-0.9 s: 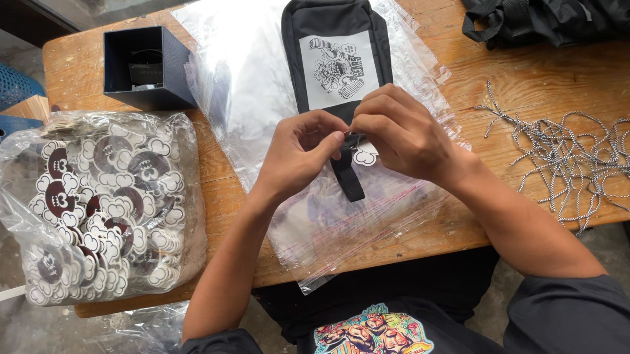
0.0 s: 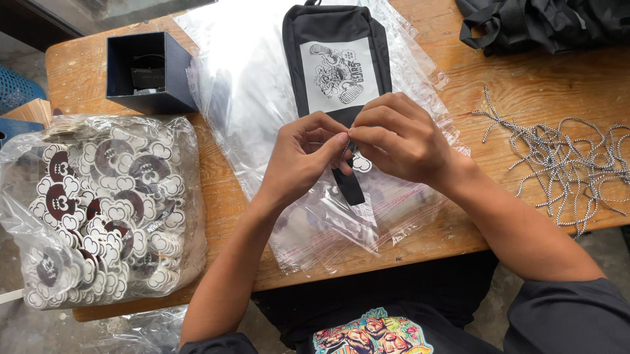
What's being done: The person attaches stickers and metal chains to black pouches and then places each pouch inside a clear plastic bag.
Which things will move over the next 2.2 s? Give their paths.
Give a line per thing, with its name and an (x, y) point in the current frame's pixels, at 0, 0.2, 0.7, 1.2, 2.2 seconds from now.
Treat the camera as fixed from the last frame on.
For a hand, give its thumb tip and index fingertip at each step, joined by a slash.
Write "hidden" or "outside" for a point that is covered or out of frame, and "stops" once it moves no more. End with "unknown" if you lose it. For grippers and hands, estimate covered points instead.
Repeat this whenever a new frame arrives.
left hand: (348, 137)/(354, 132) (342, 133)/(347, 133) (339, 133)/(343, 142) (351, 133)/(356, 130) (339, 131)/(344, 137)

